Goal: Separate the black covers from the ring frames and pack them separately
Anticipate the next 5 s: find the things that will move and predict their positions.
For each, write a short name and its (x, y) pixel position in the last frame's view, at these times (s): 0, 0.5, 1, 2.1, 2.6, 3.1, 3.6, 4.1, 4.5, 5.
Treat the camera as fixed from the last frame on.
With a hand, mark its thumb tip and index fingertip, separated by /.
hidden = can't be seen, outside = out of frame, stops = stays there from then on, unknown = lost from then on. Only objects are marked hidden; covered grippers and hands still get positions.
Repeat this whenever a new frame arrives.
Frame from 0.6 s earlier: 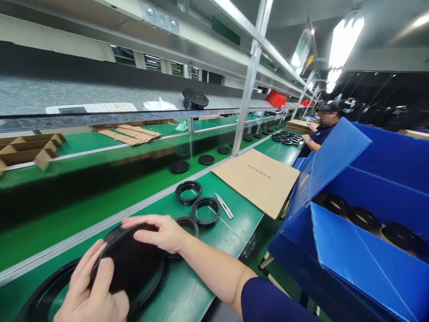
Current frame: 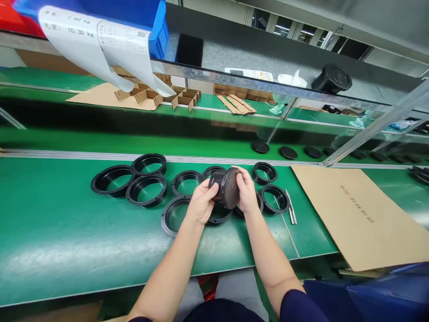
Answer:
black cylindrical cover assembly: (225, 188) (220, 179) (221, 178) (223, 181) (240, 183) (238, 182) (223, 181) (233, 181) (233, 184) (223, 184)
right hand: (237, 174)/(233, 168) (219, 198)/(233, 162) (226, 201)/(233, 161) (233, 196)/(230, 163) (260, 175)/(225, 168) (259, 176)/(224, 168) (232, 196)/(228, 164) (256, 176)/(228, 172) (254, 179)/(228, 171) (240, 187)/(228, 175)

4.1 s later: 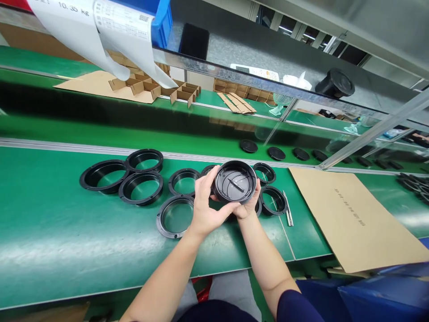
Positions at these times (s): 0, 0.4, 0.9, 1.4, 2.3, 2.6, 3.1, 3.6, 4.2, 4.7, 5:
black cylindrical cover assembly: (235, 182) (235, 186) (224, 184) (229, 181) (223, 176) (226, 175) (217, 180) (217, 181) (216, 179) (212, 178) (219, 182)
left hand: (239, 202)/(217, 168) (244, 211)/(219, 169) (232, 194)/(219, 174) (232, 196)/(232, 193) (230, 191)/(228, 185) (227, 189)/(226, 178) (197, 173)/(207, 172) (198, 173)/(211, 170) (195, 174)/(209, 168) (190, 172)/(206, 169) (204, 174)/(207, 172)
right hand: (258, 178)/(229, 172) (256, 181)/(230, 172) (242, 188)/(229, 175) unknown

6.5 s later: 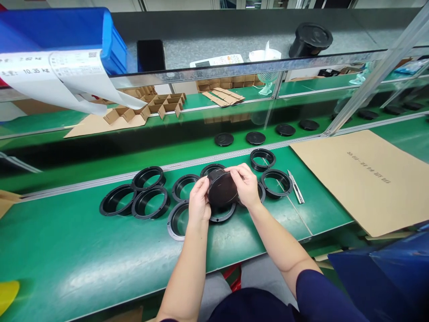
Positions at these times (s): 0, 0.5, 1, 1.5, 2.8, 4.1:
black cylindrical cover assembly: (222, 189) (220, 190) (220, 190) (219, 190) (219, 189) (212, 181)
left hand: (210, 178)/(210, 177) (208, 178)/(208, 177) (208, 178)/(208, 177) (207, 178)/(206, 176) (206, 178)/(206, 177) (194, 179)/(199, 176)
right hand: (232, 170)/(225, 173) (232, 170)/(223, 171) (226, 173)/(223, 173) (230, 171)/(221, 171) (230, 171)/(221, 170) (215, 188)/(225, 159)

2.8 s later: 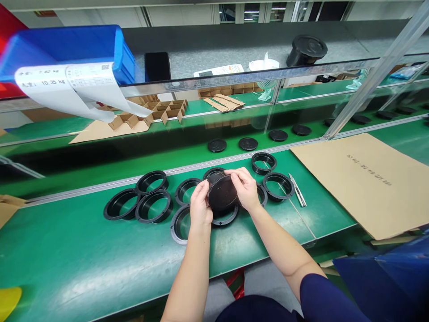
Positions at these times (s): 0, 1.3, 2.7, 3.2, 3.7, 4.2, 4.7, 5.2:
black cylindrical cover assembly: (222, 192) (215, 184) hidden (338, 48) (338, 48) (338, 48) hidden hidden
round black cover: (217, 145) (217, 145) (217, 145) (217, 145) (195, 142) (195, 224) (188, 255) (198, 244)
left hand: (210, 181)/(209, 180) (198, 183)/(202, 179) unknown
right hand: (232, 174)/(224, 173) (218, 191)/(227, 163) unknown

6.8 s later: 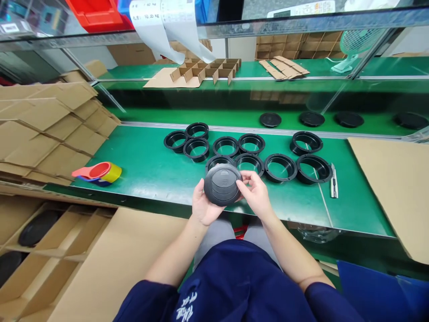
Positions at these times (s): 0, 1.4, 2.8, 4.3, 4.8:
round black cover: (223, 184) (214, 185) (190, 187) hidden hidden
round black cover: (270, 119) (270, 119) (270, 119) (270, 119) (250, 127)
left hand: (204, 177)/(222, 173) (200, 176)/(218, 172) (169, 196)/(172, 192) unknown
right hand: (238, 180)/(236, 174) (217, 211)/(216, 181) (187, 188)/(187, 168) (195, 186)/(189, 179) unknown

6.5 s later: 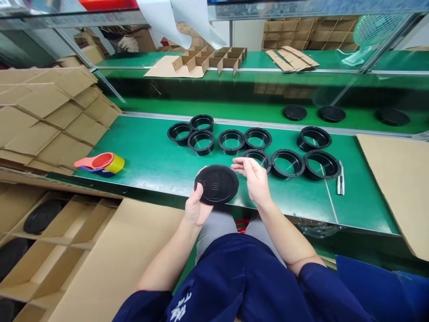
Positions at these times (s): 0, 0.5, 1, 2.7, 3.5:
round black cover: (217, 184) (216, 179) (212, 182) (221, 179) (195, 168)
black ring frame: (201, 141) (201, 141) (201, 141) (199, 143) (198, 176)
left hand: (202, 181)/(206, 167) (194, 172)/(211, 166) (194, 172)/(213, 163) (196, 146)/(188, 143) (181, 167)/(181, 159)
right hand: (244, 160)/(233, 162) (237, 176)/(237, 173) (231, 189)/(230, 179) (216, 202)/(221, 165) (191, 185)/(193, 157)

